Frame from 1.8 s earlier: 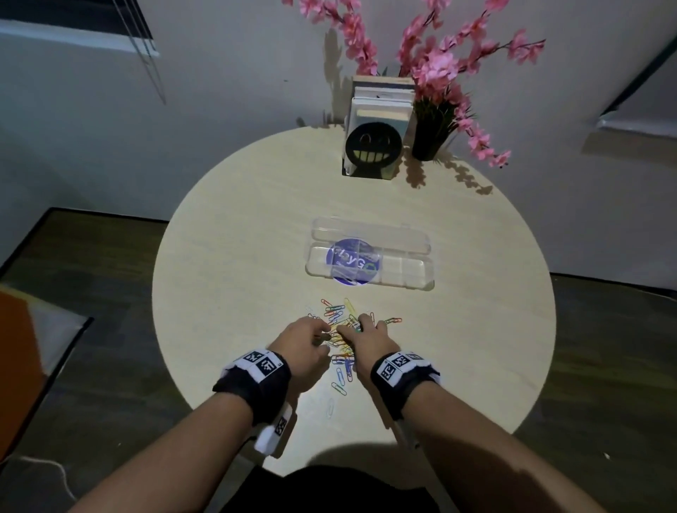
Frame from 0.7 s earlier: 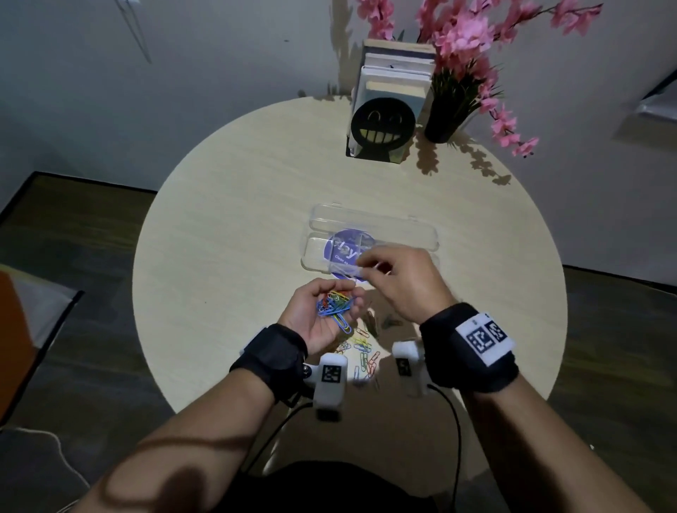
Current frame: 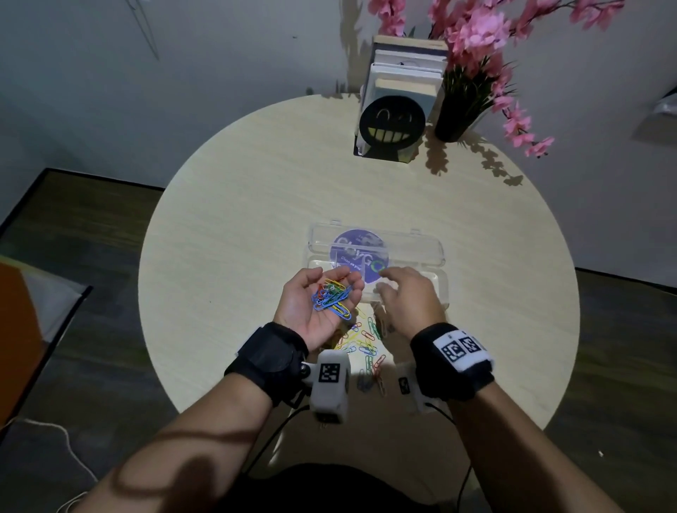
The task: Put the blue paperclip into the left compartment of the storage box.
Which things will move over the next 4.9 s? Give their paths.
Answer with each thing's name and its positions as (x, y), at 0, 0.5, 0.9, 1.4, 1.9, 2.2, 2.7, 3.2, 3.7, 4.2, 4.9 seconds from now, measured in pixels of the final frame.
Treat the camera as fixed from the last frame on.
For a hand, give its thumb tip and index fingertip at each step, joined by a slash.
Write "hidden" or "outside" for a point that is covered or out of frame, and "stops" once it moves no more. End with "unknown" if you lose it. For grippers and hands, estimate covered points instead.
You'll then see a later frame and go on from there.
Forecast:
bunch of colorful paperclips: (332, 297) (340, 293) (346, 290) (320, 294) (326, 287) (326, 282) (334, 285) (343, 289) (329, 286) (337, 290) (347, 291)
blue paperclip: (341, 311) (352, 302) (363, 289) (394, 261) (392, 257) (386, 270) hidden hidden hidden hidden hidden
blue paperclip: hidden hidden hidden hidden hidden hidden hidden (351, 272) (376, 269) hidden hidden
left hand: (323, 271)/(351, 274) (333, 270)/(356, 267) (337, 272)/(355, 269) (311, 275)/(331, 272) (315, 267)/(338, 264) (312, 262)/(336, 258) (319, 261)/(350, 258) (325, 265)/(357, 264) (317, 266)/(340, 263) (329, 264)/(354, 264) (336, 267)/(365, 269)
right hand: (382, 281)/(378, 271) (359, 310)/(355, 301) (373, 283)/(376, 291) (406, 257)/(406, 261) (405, 254)/(405, 257) (390, 260)/(388, 264) (332, 294)/(322, 287) (355, 262)/(360, 260) (386, 255)/(389, 257) (345, 288)/(338, 281) (368, 260)/(366, 258)

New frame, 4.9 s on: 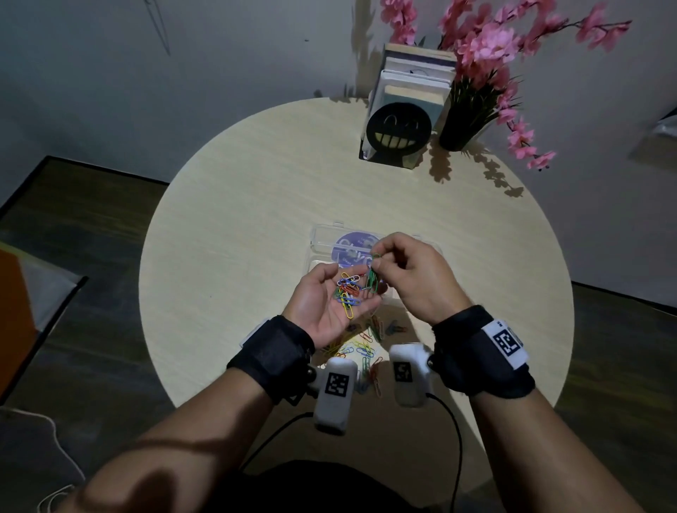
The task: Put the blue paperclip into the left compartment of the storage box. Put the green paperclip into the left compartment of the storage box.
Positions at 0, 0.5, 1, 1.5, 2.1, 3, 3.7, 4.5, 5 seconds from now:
bunch of colorful paperclips: (349, 291) (305, 287) (323, 288) (323, 293) (301, 299) (315, 286) (327, 292) (327, 297) (343, 290)
green paperclip: (372, 279) (363, 267) hidden hidden hidden hidden hidden hidden hidden
yellow paperclip: hidden hidden (325, 305) (323, 310) (301, 317) hidden hidden (410, 271) hidden
left hand: (339, 267)/(368, 271) (295, 265)/(322, 264) (314, 261)/(344, 261) (312, 264)/(344, 267) (285, 267)/(322, 276) (293, 255)/(334, 264) (325, 281)/(349, 274) (324, 278)/(344, 274) (333, 267)/(365, 266)
right hand: (371, 261)/(370, 259) (371, 255)/(365, 251) (332, 273)/(328, 266) (358, 264)/(352, 259) (307, 270)/(303, 265) (327, 317)/(320, 308) (336, 315)/(326, 310) (427, 269)/(423, 270) (398, 265)/(396, 261)

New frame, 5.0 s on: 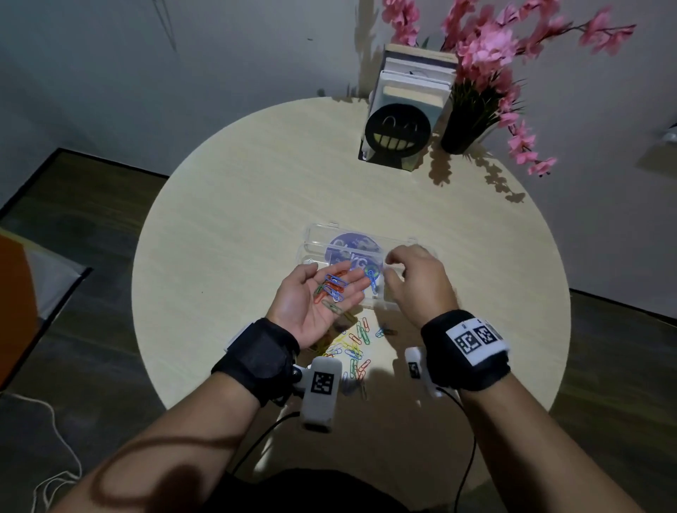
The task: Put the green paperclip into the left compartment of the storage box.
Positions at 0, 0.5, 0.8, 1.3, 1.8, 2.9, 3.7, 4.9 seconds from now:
bunch of colorful paperclips: (330, 291) (332, 298) (337, 301) (340, 300) (335, 301) (318, 297) (330, 304) (328, 304)
red paperclips: hidden hidden hidden hidden hidden (324, 290) (338, 298) (336, 304)
white paperclip: hidden hidden hidden hidden hidden (317, 296) (332, 302) hidden
left hand: (321, 267)/(353, 267) (328, 267)/(360, 272) (329, 268)/(361, 275) (331, 271)/(363, 277) (327, 269)/(362, 278) (307, 275)/(334, 276) (321, 277)/(352, 281) (322, 273)/(358, 291)
right hand: (387, 268)/(385, 263) (341, 289)/(344, 286) (351, 283)/(355, 284) (355, 278)/(355, 281) (340, 299)/(341, 298) (380, 265)/(377, 272) (355, 277)/(355, 279) (336, 305)/(337, 306)

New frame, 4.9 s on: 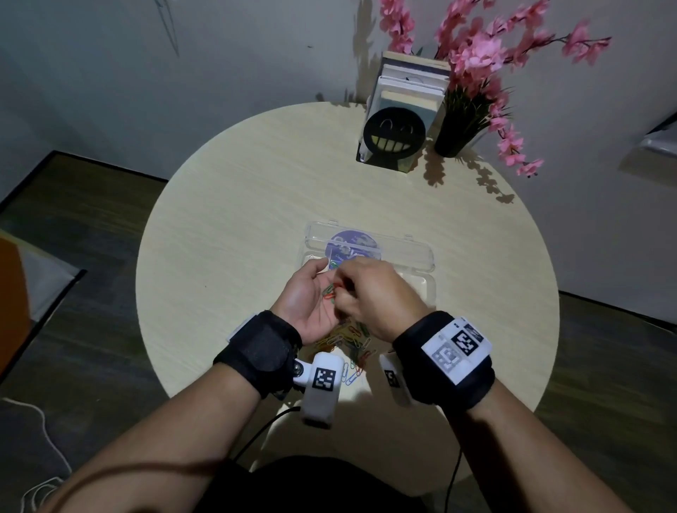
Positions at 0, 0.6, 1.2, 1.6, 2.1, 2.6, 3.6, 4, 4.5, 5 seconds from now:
red paperclips: (341, 290) (385, 281) (424, 273) (416, 286) stops
white paperclip: hidden hidden (350, 289) (345, 284) (341, 273) hidden hidden hidden (306, 283) (313, 272)
left hand: (325, 263)/(360, 279) (318, 266)/(357, 282) (331, 256)/(368, 273) (330, 253)/(365, 265) (317, 248)/(357, 258) (311, 253)/(359, 264) (297, 254)/(351, 274) (285, 260)/(345, 280) (276, 249)/(319, 265) (282, 245)/(316, 255)
right hand: (340, 291)/(341, 292) (330, 301)/(328, 294) (428, 260)/(421, 264) (438, 274)/(427, 267) (338, 300)/(338, 295) (341, 297)/(322, 288) (332, 293)/(324, 284) (312, 297)/(308, 297) (346, 262)/(346, 258) (310, 276)/(301, 276)

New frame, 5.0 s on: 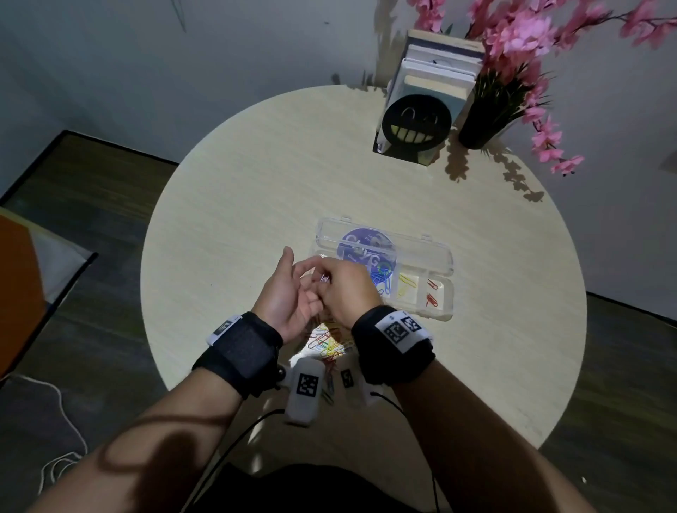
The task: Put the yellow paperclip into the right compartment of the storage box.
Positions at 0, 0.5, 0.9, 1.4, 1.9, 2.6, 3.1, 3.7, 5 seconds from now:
bunch of colorful paperclips: hidden (338, 339) (338, 339) (343, 341) (335, 341) (362, 324) (337, 319) (339, 324) (340, 318)
white paperclip: (324, 278) (325, 270) (326, 264) (326, 264) (326, 264) (326, 264) hidden hidden hidden
left hand: (291, 249)/(328, 258) (296, 280)/(304, 283) (316, 306)/(325, 298) (324, 345)/(316, 341) (326, 336)/(323, 310) (331, 300)/(348, 310) (343, 294)/(374, 295) (344, 297)/(375, 299) (338, 294)/(371, 295)
right hand: (320, 283)/(311, 283) (364, 277)/(357, 274) (373, 334)/(388, 323) (342, 382)/(358, 319) (341, 346)/(333, 332) (355, 330)/(355, 324) (357, 315)/(352, 292) (365, 324)/(356, 322) (384, 317)/(382, 323)

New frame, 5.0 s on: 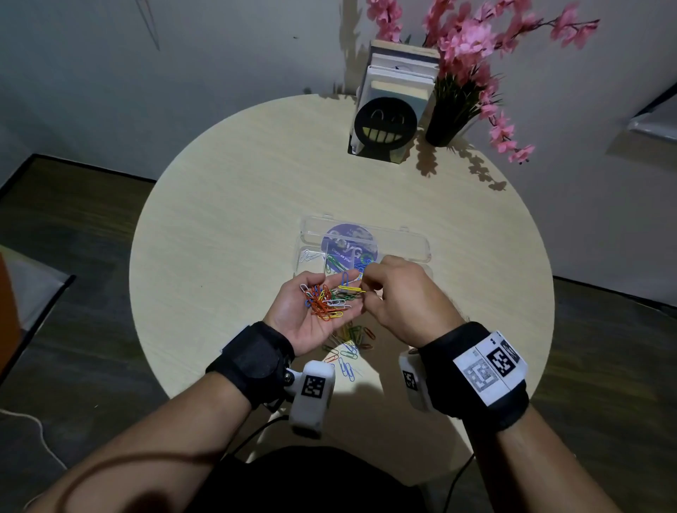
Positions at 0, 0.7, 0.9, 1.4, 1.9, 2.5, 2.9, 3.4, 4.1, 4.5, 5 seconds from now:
bunch of colorful paperclips: (329, 299) (318, 292) (320, 289) (328, 295) (327, 296) (311, 297) (293, 290) (295, 286) (310, 290) stops
yellow paperclip: (354, 290) (391, 266) (388, 269) hidden hidden hidden hidden hidden (390, 263) stops
green paperclip: hidden (330, 287) (334, 283) (341, 289) (345, 294) (355, 264) (333, 256) (328, 255) hidden hidden hidden
left hand: (325, 277)/(356, 277) (318, 272)/(347, 268) (320, 269)/(351, 266) (328, 272)/(359, 271) (325, 275)/(358, 275) (314, 278)/(347, 275) (295, 271)/(324, 267) (295, 265)/(324, 260) (310, 268)/(338, 263) (315, 268)/(336, 267) (318, 268)/(346, 259)
right hand: (368, 292)/(367, 296) (408, 268)/(399, 267) (401, 267)/(393, 268) (353, 292)/(340, 286) (355, 289)/(347, 291) (363, 267)/(360, 269) (347, 255)/(344, 258) (335, 247)/(330, 242) (321, 276)/(324, 279) (323, 277)/(320, 275) (333, 278)/(329, 278)

